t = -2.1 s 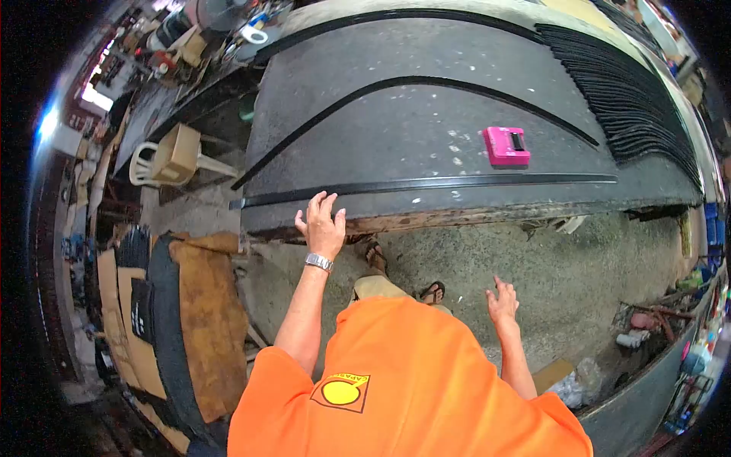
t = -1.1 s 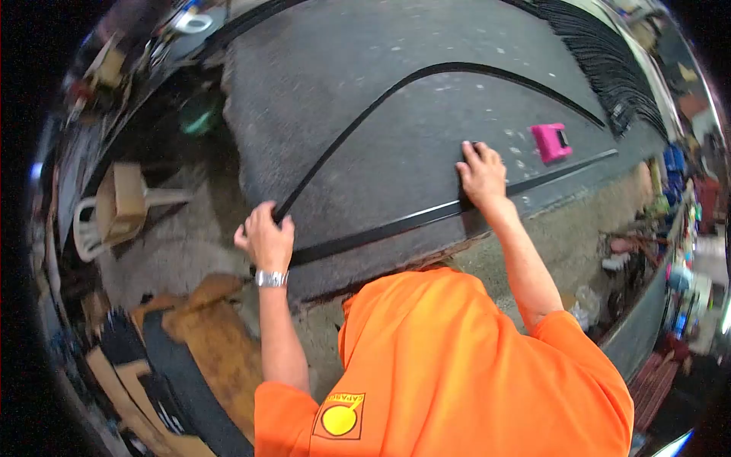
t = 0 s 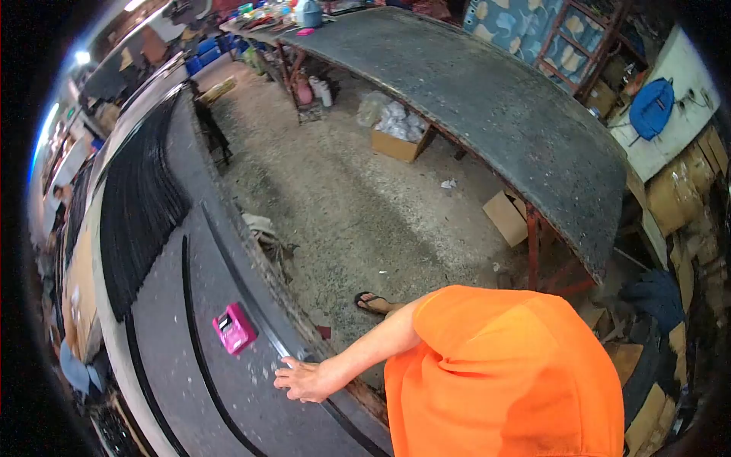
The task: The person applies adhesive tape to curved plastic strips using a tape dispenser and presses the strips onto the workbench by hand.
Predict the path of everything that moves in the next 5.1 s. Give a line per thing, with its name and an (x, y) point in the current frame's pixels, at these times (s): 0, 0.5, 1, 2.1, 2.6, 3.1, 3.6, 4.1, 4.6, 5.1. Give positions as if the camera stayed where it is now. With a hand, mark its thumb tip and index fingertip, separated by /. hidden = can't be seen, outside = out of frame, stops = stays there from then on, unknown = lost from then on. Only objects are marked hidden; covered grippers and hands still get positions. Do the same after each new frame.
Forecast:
long flexible curved black plastic strip: (209, 386) (209, 386) (209, 386) (224, 428) (215, 419) (204, 411) (196, 408) (194, 404) (195, 394) (203, 398)

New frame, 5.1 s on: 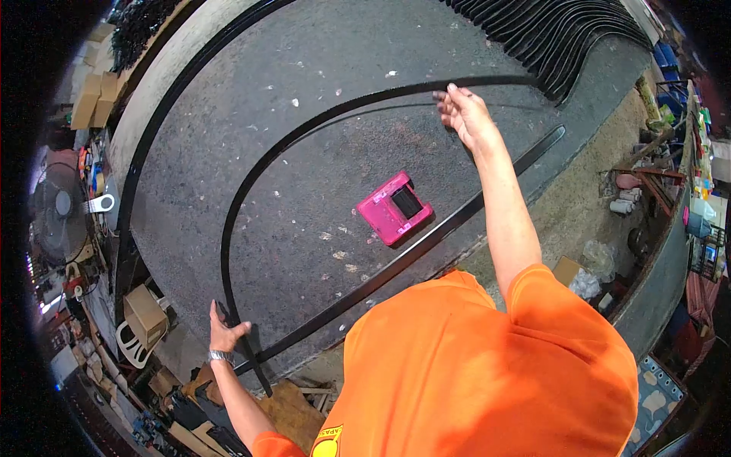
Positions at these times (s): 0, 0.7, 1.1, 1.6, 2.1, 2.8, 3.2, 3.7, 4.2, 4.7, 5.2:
long flexible curved black plastic strip: (274, 152) (270, 151) (263, 146) (247, 140) (206, 220) (241, 313) (266, 269) (311, 205) (416, 126) (530, 107) (586, 122)
left hand: (247, 327)/(213, 301) (255, 363)/(230, 346) (261, 369)/(258, 355) (258, 370)/(257, 365) (197, 429)/(192, 427) (206, 447)/(202, 448) (201, 423)/(197, 422) (224, 367)/(220, 365) (281, 322)/(279, 320) (380, 235)/(378, 231) (495, 164)/(490, 162)
right hand: (449, 88)/(445, 97) (460, 118)/(448, 100) (447, 140)/(446, 136) (446, 140)/(440, 129) (437, 155)/(430, 146) (351, 280)/(344, 282) (413, 225)/(401, 219) (533, 146)/(528, 138) (609, 134)/(609, 127) (657, 172)/(660, 164) (694, 225)/(698, 220)

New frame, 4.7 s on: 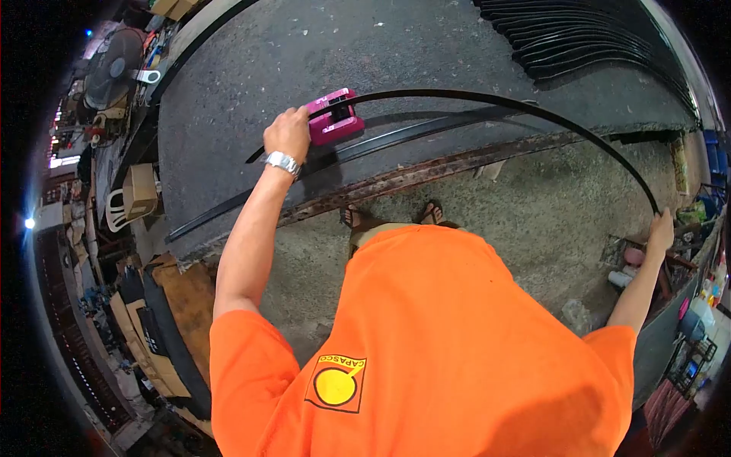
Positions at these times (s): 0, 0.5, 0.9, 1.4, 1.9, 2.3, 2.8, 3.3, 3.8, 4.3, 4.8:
long flexible curved black plastic strip: (537, 112) (592, 141) (599, 136) (401, 85) (298, 62) (308, 84) (314, 107) (314, 107) (292, 48) (300, 52) (304, 54)
left hand: (301, 118)/(303, 118) (418, 86)/(417, 87) (384, 29)/(386, 30) (131, 112)/(135, 107) (158, 186)/(161, 184) (176, 198)/(180, 196) (200, 186)/(188, 186) (201, 188)/(189, 190) (201, 189)/(189, 190) (287, 62)/(285, 44) (305, 57)/(308, 51)
right hand: (660, 213)/(665, 206) (690, 299)/(696, 296) (703, 331)/(708, 331) (675, 132)/(682, 133) (437, 49)/(448, 50) (432, 82)/(435, 83) (401, 98)/(405, 83) (406, 79)/(407, 51) (421, 51)/(412, 30) (375, 83)/(390, 50) (361, 77)/(371, 45)

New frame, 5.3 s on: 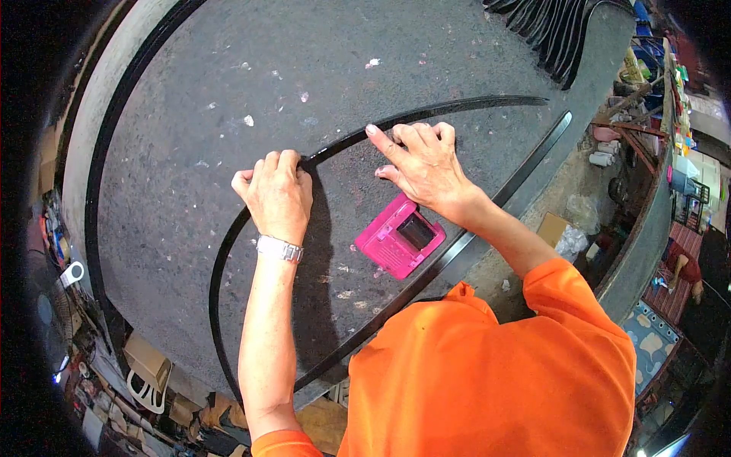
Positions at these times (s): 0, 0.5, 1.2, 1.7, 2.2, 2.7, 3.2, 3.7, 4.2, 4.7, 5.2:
long flexible curved black plastic strip: (286, 175) (243, 176) (244, 182) (241, 183) (240, 190) stops
left hand: (295, 171)/(294, 161) (241, 182)/(235, 176) (238, 192)/(232, 184) (238, 192)/(230, 185) (235, 203)/(227, 197) (237, 204)/(231, 201) (235, 204)/(231, 201) (240, 200)/(234, 195) stops
right hand: (383, 174)/(371, 133) (390, 143)/(377, 101) (427, 195)/(399, 188) (456, 232)/(425, 224) (386, 107)/(380, 66) (385, 107)/(387, 58) (363, 127)/(354, 76) (332, 152)/(313, 102) (307, 180)/(278, 136) (304, 181)/(275, 139) (308, 176)/(279, 133)

